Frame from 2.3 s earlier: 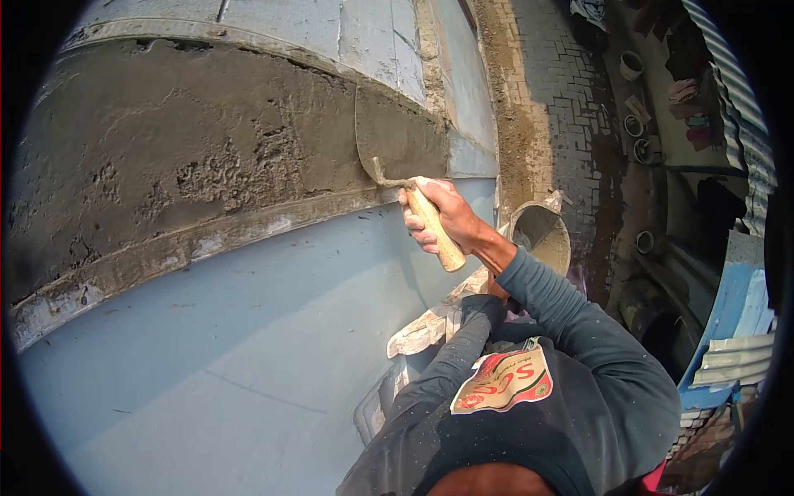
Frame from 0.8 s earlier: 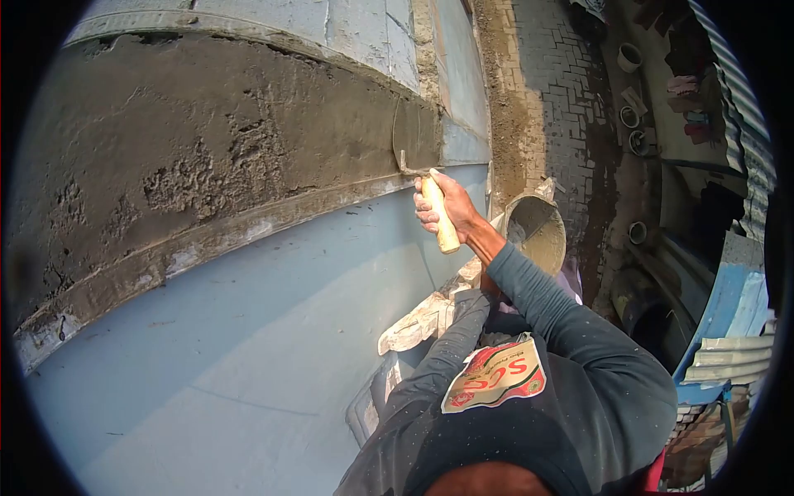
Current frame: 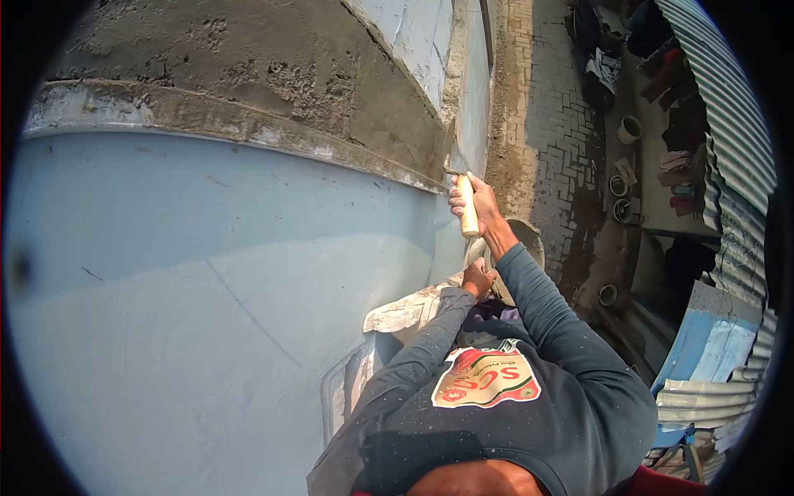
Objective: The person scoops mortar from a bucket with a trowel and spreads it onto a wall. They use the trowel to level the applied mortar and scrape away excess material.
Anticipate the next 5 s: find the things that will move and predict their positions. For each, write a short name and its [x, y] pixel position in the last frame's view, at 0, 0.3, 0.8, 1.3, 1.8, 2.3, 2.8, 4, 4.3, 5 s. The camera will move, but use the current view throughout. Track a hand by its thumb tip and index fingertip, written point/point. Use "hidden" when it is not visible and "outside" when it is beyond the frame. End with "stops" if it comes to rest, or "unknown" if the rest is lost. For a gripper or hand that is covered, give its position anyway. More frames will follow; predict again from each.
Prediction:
wooden-handled trowel: [457, 171] [398, 162] [487, 133] [449, 107] [410, 38] [463, 186] [459, 156] [452, 152] [451, 159] [479, 146]
mortar bucket: [522, 243] [520, 239] [506, 259] [505, 259] [506, 254] [519, 243] [505, 270] [514, 257] stops
right hand: [467, 169]/[455, 176] [417, 157]/[400, 175] [496, 154]/[506, 156] [468, 107]/[461, 99] [441, 43]/[426, 19] [465, 190]/[460, 202] [475, 175]/[472, 188] [469, 155]/[471, 147] [465, 162]/[470, 159] [497, 155]/[493, 150]

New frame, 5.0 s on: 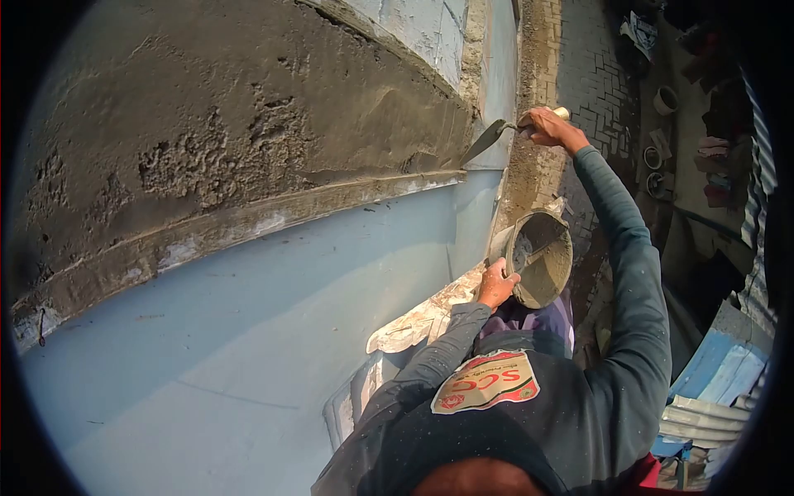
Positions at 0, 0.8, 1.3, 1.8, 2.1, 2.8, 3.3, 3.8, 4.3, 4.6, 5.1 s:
wooden-handled trowel: [506, 126] [385, 39] [407, 85] [455, 113] [468, 119] [374, 74] [463, 113] [481, 128] [464, 87] [384, 42] [437, 16]
left hand: [516, 273]/[508, 270] [515, 269]/[504, 265] [516, 269]/[504, 263] [514, 269]/[504, 258] [516, 269]/[504, 266] [513, 267]/[503, 257] stops
right hand: [527, 139]/[523, 132] [425, 31]/[409, 14] [431, 86]/[445, 61] [488, 111]/[482, 106] [497, 121]/[489, 112] [407, 67]/[424, 49] [499, 113]/[489, 107] [509, 124]/[498, 117] [483, 91]/[479, 84] [420, 33]/[412, 24] [494, 34]/[456, 58]

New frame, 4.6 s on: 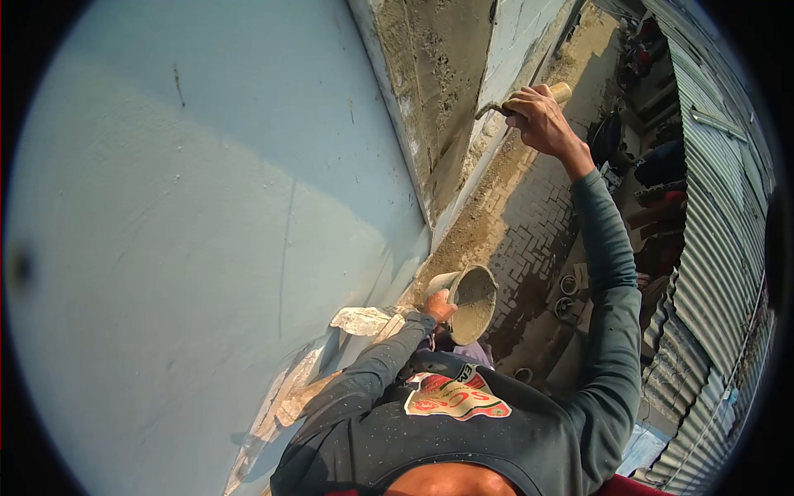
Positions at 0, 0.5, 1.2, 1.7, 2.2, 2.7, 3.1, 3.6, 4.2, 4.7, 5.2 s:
wooden-handled trowel: [489, 108] [546, 119] [451, 175] [513, 201] [478, 201] [472, 196] [471, 198] [457, 214] [462, 206] [566, 198] hidden
mortar bucket: [468, 304] [471, 303] [462, 321] [476, 312] [491, 305] [486, 297] [485, 296] [482, 298] [479, 298] [466, 320] [470, 288]
right hand: [509, 116]/[509, 109] [563, 138]/[536, 138] [462, 171]/[453, 190] [510, 201]/[505, 219] [467, 205]/[460, 211] [461, 198]/[449, 204] [465, 208]/[448, 214] [449, 217]/[440, 225] [452, 215]/[434, 219] [564, 249]/[526, 215] unknown

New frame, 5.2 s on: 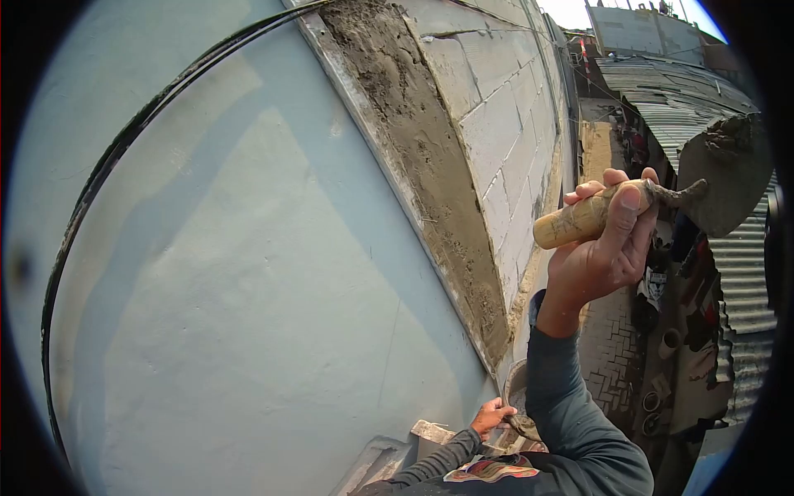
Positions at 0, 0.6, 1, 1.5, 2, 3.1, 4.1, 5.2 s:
wooden-handled trowel: [670, 197] [439, 150] [466, 209] [421, 195] [446, 151] [409, 171] [556, 335] [510, 345]
mortar bucket: [520, 394] [510, 375] [518, 373] [517, 376] [518, 380] [522, 386] [523, 401] [529, 419]
left hand: [515, 405]/[509, 406] [476, 397]/[474, 393] [482, 390]/[479, 387] [482, 394]/[481, 390] [484, 396]/[481, 394] [488, 398]/[484, 397] [499, 413]/[494, 411] [507, 424]/[500, 422]
right hand: [636, 188]/[641, 166] [465, 154]/[460, 176] [496, 193]/[488, 224] [453, 175]/[452, 214] [462, 139]/[467, 169] [438, 158]/[438, 191] [566, 334]/[554, 340] [518, 342]/[509, 351]

